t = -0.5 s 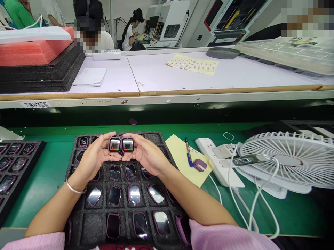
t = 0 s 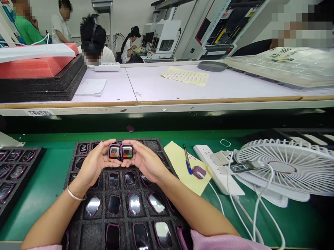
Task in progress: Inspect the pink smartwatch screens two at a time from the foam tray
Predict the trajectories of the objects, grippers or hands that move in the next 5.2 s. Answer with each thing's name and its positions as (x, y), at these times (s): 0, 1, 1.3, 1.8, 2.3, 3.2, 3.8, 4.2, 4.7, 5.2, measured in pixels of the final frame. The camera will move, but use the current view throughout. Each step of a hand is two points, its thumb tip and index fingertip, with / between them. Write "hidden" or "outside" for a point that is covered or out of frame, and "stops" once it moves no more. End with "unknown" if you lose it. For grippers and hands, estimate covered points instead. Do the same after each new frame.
pink smartwatch: (114, 151) (112, 123) (112, 124) (112, 125) (112, 119) (99, 77) (100, 84) (101, 81) (100, 79) (94, 70)
pink smartwatch: (127, 151) (131, 123) (130, 123) (130, 125) (130, 118) (122, 72) (123, 80) (124, 77) (127, 75) (128, 72)
left hand: (106, 140)/(116, 140) (92, 108)/(113, 108) (92, 108)/(113, 107) (92, 110)/(113, 109) (91, 101)/(113, 102) (67, 47)/(97, 53) (73, 61)/(99, 62) (71, 55)/(100, 59) (70, 49)/(99, 56) (105, 84)/(94, 45)
right hand: (131, 143)/(123, 143) (137, 114)/(126, 113) (135, 112)/(125, 112) (135, 115)/(125, 115) (135, 105)/(126, 106) (127, 50)/(115, 56) (125, 62)/(115, 65) (128, 56)/(119, 60) (132, 52)/(121, 57) (135, 52)/(123, 55)

